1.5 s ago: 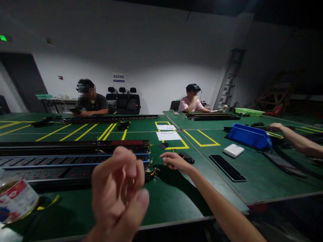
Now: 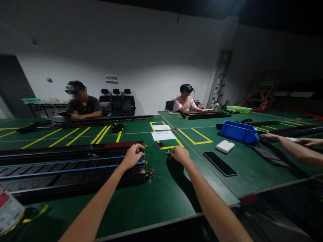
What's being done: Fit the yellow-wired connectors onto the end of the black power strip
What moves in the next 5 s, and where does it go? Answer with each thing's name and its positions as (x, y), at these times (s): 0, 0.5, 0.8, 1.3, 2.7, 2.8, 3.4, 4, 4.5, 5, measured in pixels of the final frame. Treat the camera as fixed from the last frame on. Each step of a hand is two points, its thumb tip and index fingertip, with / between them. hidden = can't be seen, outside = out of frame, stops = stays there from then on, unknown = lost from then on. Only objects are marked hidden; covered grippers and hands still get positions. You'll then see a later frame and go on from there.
black socket connector with yellow-green wire: (173, 156) (170, 153) (181, 158) stops
left hand: (141, 153)/(144, 150) (141, 154)/(144, 151) (143, 153)/(146, 152) (148, 156)/(148, 156) (141, 144)/(143, 148) (142, 145)/(143, 148) (144, 155)/(146, 154) (144, 158)/(146, 159) stops
right hand: (174, 153)/(173, 155) (171, 149)/(170, 150) (158, 150)/(156, 151) (150, 156)/(148, 157) (161, 146)/(158, 146) (161, 146)/(159, 146) (160, 148)/(159, 146) (159, 149)/(157, 146) (158, 151)/(157, 147) (158, 151)/(156, 147)

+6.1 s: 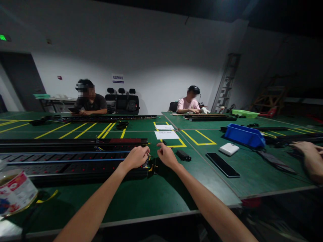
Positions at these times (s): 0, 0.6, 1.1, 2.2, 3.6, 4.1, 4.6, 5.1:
black socket connector with yellow-green wire: (184, 156) (184, 156) (175, 153) stops
right hand: (159, 151)/(156, 146) (158, 152)/(156, 148) (176, 151)/(177, 148) (177, 151)/(175, 151) (177, 152)/(176, 152) (177, 152)/(176, 151) (177, 150)/(175, 150) (174, 147)/(174, 145)

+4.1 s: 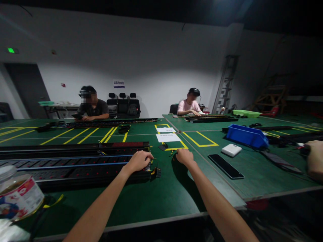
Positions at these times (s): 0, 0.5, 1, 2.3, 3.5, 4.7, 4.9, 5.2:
black socket connector with yellow-green wire: (176, 156) (175, 155) (175, 154) (172, 148) (187, 160) stops
black end connector with yellow wire: (158, 173) (158, 173) (158, 173) (158, 173) (159, 166) (156, 163) stops
right hand: (179, 154)/(178, 154) (179, 152)/(177, 153) (176, 149)/(176, 147) (173, 145)/(172, 144) (162, 159)/(161, 155) (164, 165)/(158, 164) (162, 166)/(157, 165) (161, 161)/(154, 159)

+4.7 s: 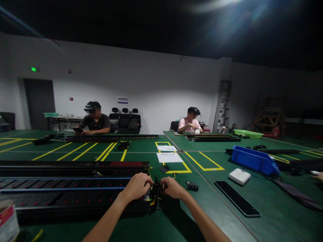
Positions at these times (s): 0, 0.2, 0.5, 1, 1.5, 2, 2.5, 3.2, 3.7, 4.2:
black end connector with yellow wire: (157, 190) (157, 190) (156, 191) (156, 191) (156, 191) (156, 191) (157, 195) (159, 202) stops
left hand: (148, 183)/(153, 186) (148, 183)/(153, 186) (148, 183)/(153, 185) (148, 183)/(152, 185) (147, 184)/(151, 185) (147, 180)/(150, 183) (147, 181)/(148, 180) (144, 180)/(145, 185) stops
right hand: (165, 193)/(159, 190) (163, 193)/(158, 191) (162, 187)/(155, 183) (160, 185)/(153, 181) (161, 185)/(153, 180) (159, 186)/(153, 182) unknown

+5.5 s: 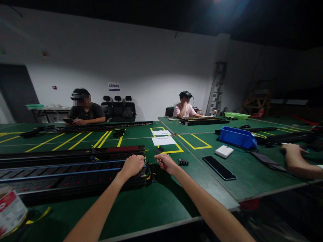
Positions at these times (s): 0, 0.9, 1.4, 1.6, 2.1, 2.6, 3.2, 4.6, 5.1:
right hand: (156, 157)/(155, 158) (171, 156)/(169, 157) (168, 162)/(165, 162) (165, 161)/(163, 164) (163, 158)/(162, 159) (163, 160)/(163, 160) stops

